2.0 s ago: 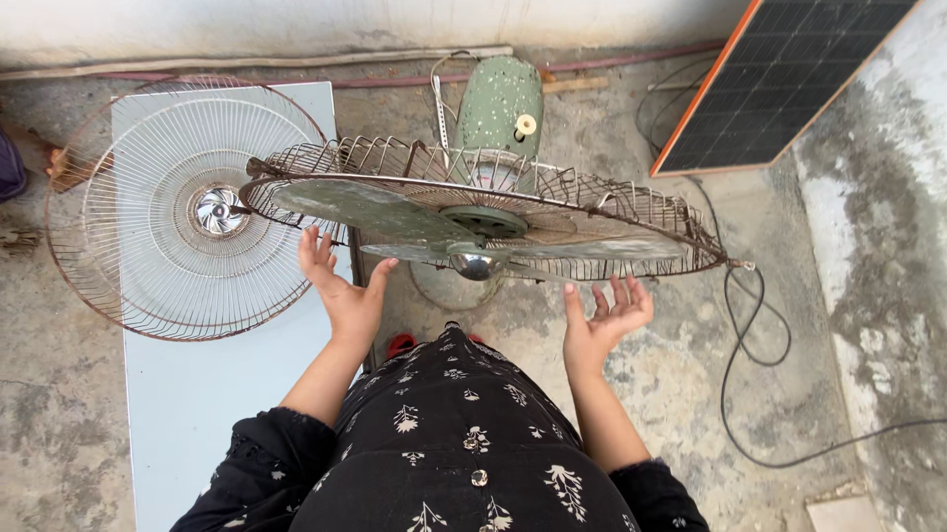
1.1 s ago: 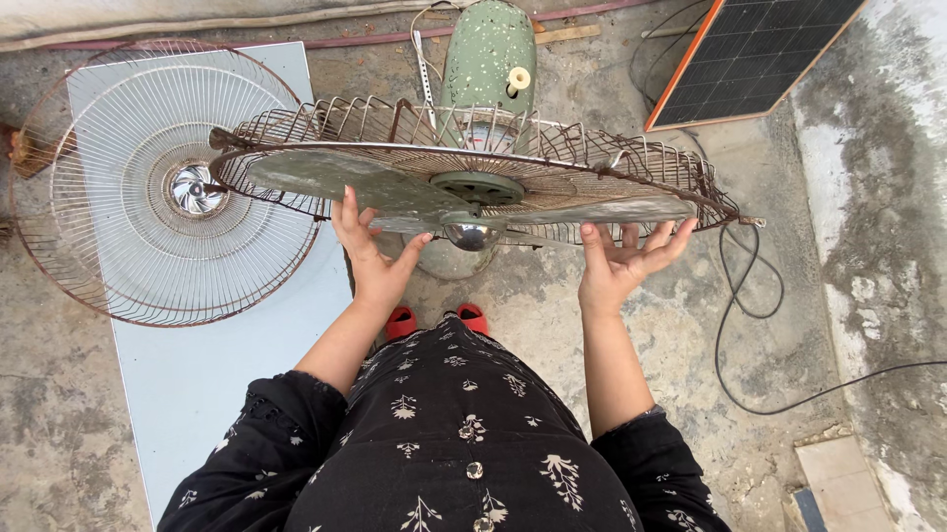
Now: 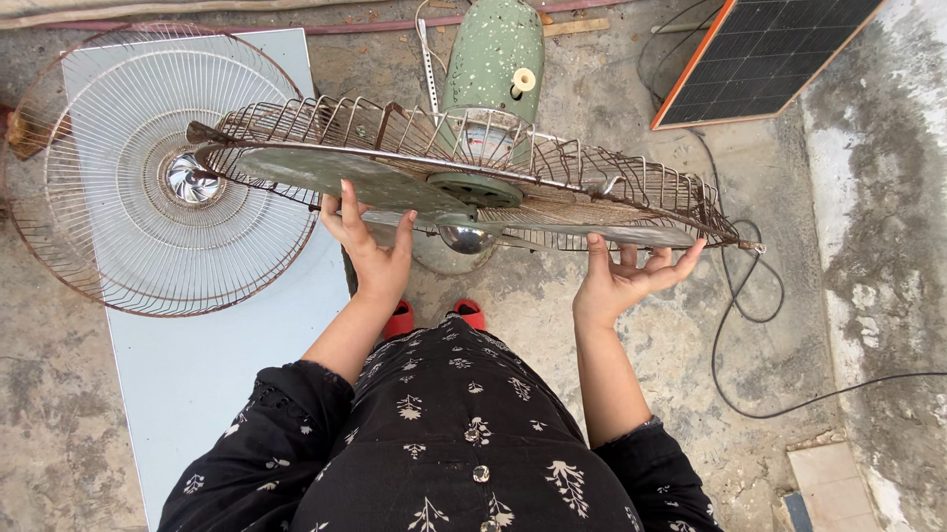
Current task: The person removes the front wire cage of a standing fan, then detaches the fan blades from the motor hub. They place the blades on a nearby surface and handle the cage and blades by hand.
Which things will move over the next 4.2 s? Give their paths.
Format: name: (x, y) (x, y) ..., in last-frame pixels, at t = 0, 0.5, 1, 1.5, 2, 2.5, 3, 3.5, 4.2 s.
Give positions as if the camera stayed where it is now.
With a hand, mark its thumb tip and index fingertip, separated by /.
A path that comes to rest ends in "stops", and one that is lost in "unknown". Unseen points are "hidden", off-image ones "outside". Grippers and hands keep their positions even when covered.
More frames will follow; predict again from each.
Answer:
left hand: (409, 214)/(344, 183) (406, 222)/(314, 191) (406, 243)/(374, 240) (462, 223)/(480, 200) (437, 218)/(453, 190) (456, 219)/(474, 192) (464, 214)/(481, 189) (458, 211)/(476, 188) (417, 208)/(417, 178)
right hand: (593, 236)/(703, 243) (593, 238)/(685, 242) (579, 240)/(658, 233) (582, 238)/(635, 228) (577, 243)/(645, 235) (590, 246)/(643, 233) (601, 238)/(650, 228) (590, 235)/(643, 224) (555, 227)/(608, 216)

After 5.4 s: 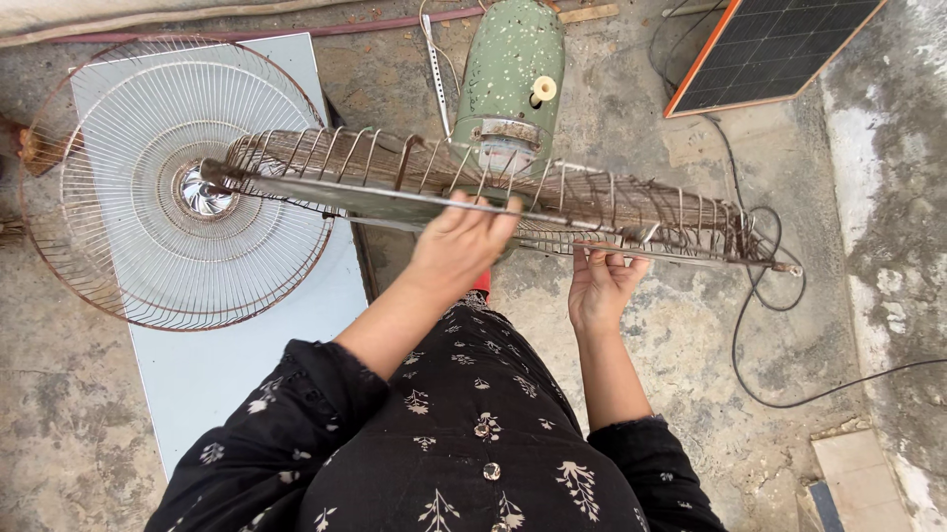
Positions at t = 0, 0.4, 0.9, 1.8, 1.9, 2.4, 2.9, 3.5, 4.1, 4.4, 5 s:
green standing fan with rear wire cage: (505, 166) (506, 163) (507, 162) (489, 199) (487, 202) (484, 209) (488, 202) (492, 180) (489, 171) (489, 171) (487, 180)
left hand: (495, 228)/(510, 194) (474, 224)/(492, 182) (476, 223)/(479, 212) (483, 239)/(483, 231) (476, 242)/(479, 234) (471, 245)/(474, 243) (465, 245)/(472, 240) (461, 240)/(465, 222) (377, 247)/(390, 242) (400, 258)/(338, 235) (395, 238)/(355, 207)
right hand: (597, 250)/(628, 240) (605, 242)/(651, 229) (635, 306)/(677, 366) (495, 200)/(484, 145) (486, 193)/(485, 141) (480, 206)/(474, 148) (491, 193)/(488, 134) (499, 262)/(485, 277) (567, 256)/(558, 235) (587, 258)/(579, 241) (575, 262)/(572, 259)

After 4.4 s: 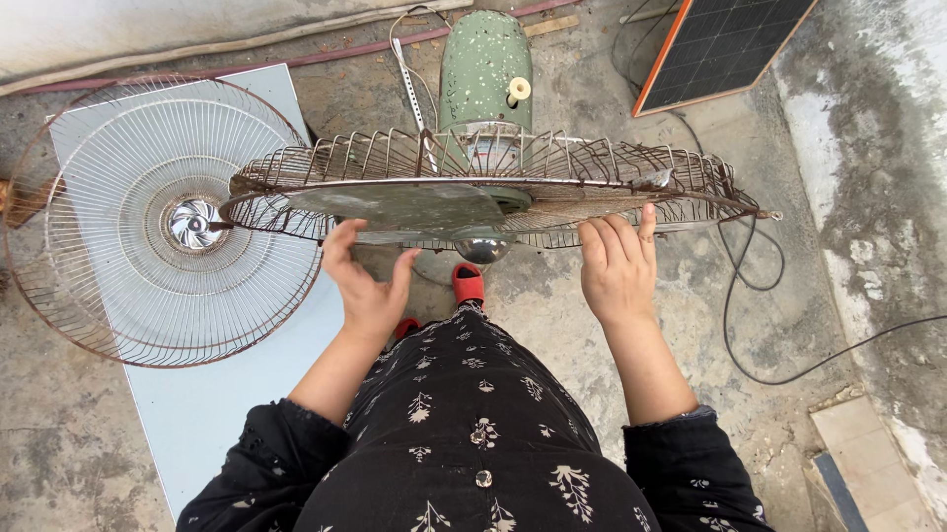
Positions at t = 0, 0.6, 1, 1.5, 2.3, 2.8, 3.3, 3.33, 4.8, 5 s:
left hand: (411, 253)/(353, 232) (403, 238)/(363, 209) (399, 240)/(361, 214) (393, 246)/(345, 222) (469, 231)/(450, 199) (517, 230)/(518, 196) (490, 283)/(484, 288) (474, 274)/(464, 283) (428, 251)/(430, 224) (426, 250)/(407, 216)
right hand: (591, 238)/(583, 221) (580, 242)/(577, 238) (577, 240)/(575, 237) (549, 245)/(543, 239) (601, 232)/(607, 234) (588, 257)/(648, 240) (640, 239)/(679, 231) (640, 241)/(679, 231) (602, 245)/(658, 232) (558, 252)/(608, 230)

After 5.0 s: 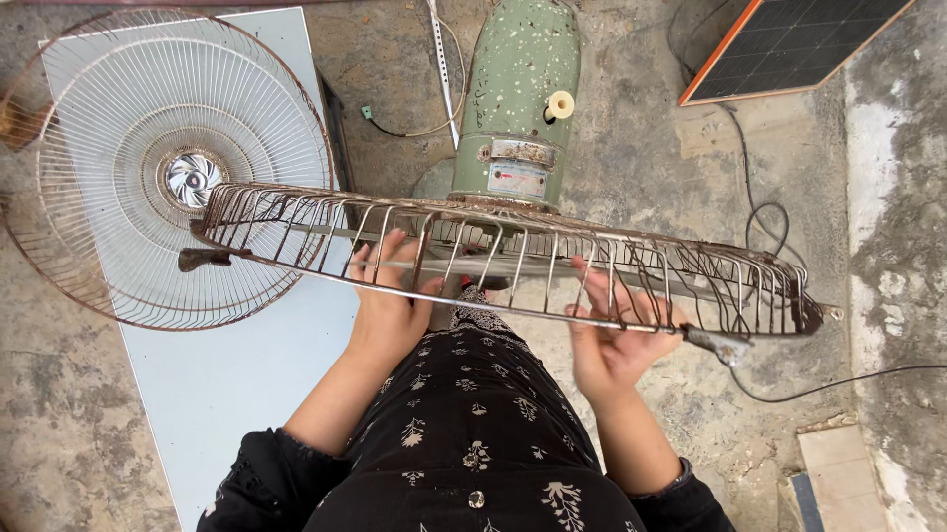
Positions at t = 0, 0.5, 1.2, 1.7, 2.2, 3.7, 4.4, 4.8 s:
grey-green metal fan blades: (485, 269) (488, 265) (496, 268) (496, 267) (493, 257) (511, 242) (508, 249) (511, 251)
green standing fan with rear wire cage: (509, 197) (510, 190) (512, 208) (512, 206) (509, 185) (518, 164) (513, 155) (516, 154)
left hand: (433, 281)/(415, 245) (481, 315)/(481, 349) (461, 276)/(481, 240) (463, 270)/(486, 235) (442, 253)/(471, 211) (441, 233)/(432, 209) (425, 243)/(430, 245) (432, 242)/(428, 241)
right hand: (576, 312)/(636, 304) (597, 306)/(634, 300) (557, 283)/(554, 267) (557, 286)/(559, 273) (534, 269)/(564, 254) (513, 280)/(572, 239) (509, 286)/(558, 250) (519, 287)/(559, 251)

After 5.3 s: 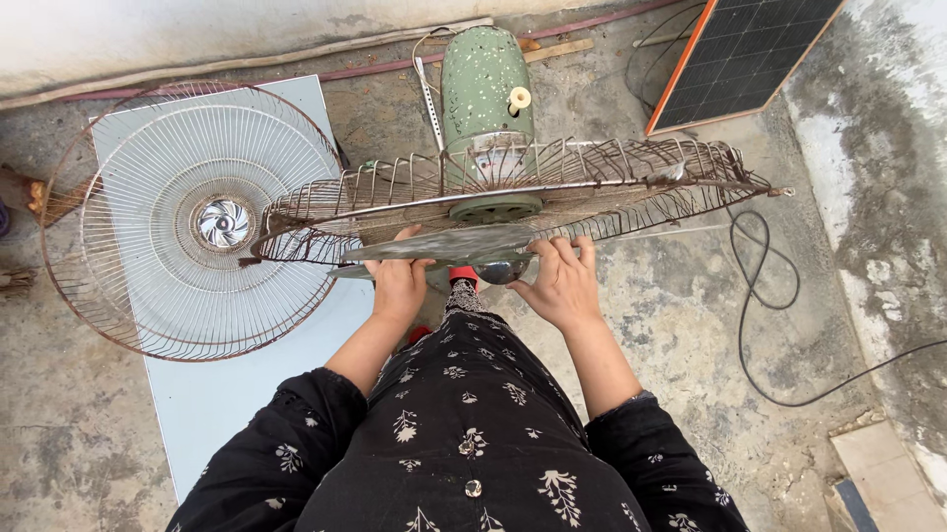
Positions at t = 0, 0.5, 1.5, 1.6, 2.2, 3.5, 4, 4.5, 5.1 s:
grey-green metal fan blades: (499, 256) (505, 249) (497, 271) (500, 273) (493, 268) (501, 279) (500, 278) (495, 276) (495, 284)
green standing fan with rear wire cage: (494, 171) (501, 161) (490, 190) (493, 190) (499, 182) (502, 200) (502, 196) (500, 198) (499, 205)
left hand: (423, 258)/(428, 251) (435, 259)/(431, 253) (486, 288)/(506, 289) (493, 287)/(514, 281) (477, 279)/(480, 240) (460, 289)/(481, 249) (465, 288)/(490, 253) (497, 282)/(508, 244) (481, 290)/(494, 255)
right hand: (513, 285)/(537, 245) (519, 277)/(527, 237) (583, 257)/(635, 245) (586, 260)/(635, 249) (561, 268)/(603, 242) (508, 304)/(518, 286) (509, 304)/(524, 280) (510, 308)/(539, 274) (507, 323)/(531, 290)

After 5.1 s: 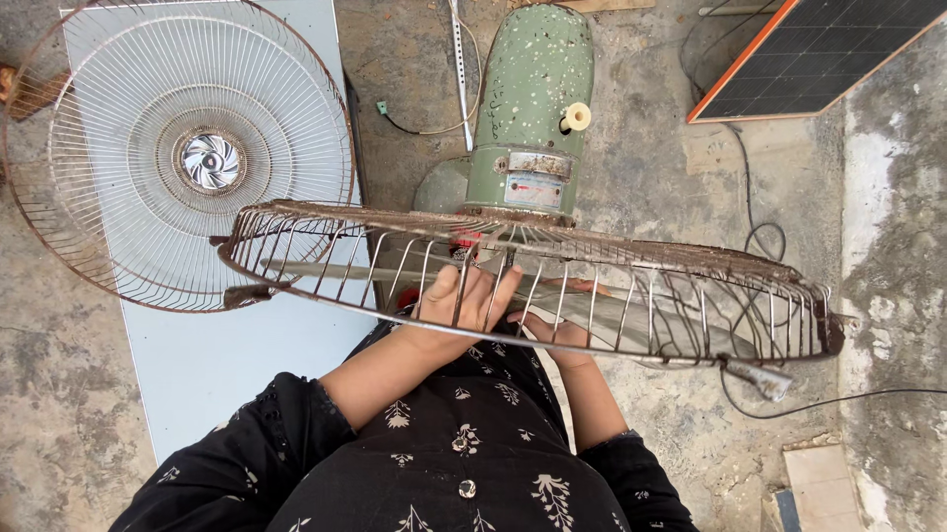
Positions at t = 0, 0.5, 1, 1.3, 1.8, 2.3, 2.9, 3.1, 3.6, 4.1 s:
grey-green metal fan blades: (505, 291) (502, 296) (513, 286) (517, 281) (506, 282) (508, 289) (510, 287) (514, 290) (515, 278) (520, 274)
green standing fan with rear wire cage: (525, 208) (525, 210) (534, 201) (538, 195) (527, 199) (531, 205) (529, 205) (534, 206) (531, 185) (531, 185)
left hand: (489, 295)/(510, 264) (484, 299)/(499, 272) (487, 291)/(507, 260) (488, 276)/(503, 249) (481, 284)/(491, 266) (482, 285)/(493, 271) (488, 287)/(503, 262) (526, 298)/(544, 274) (526, 335)/(546, 332) (428, 287)/(371, 251)
right hand: (508, 320)/(539, 287) (510, 320)/(551, 278) (524, 311)/(557, 284) (521, 302)/(582, 269) (511, 311)/(543, 287) (517, 314)/(543, 294) (520, 310)/(559, 284) (528, 301)/(581, 277) (563, 312)/(602, 319) (528, 302)/(560, 270)

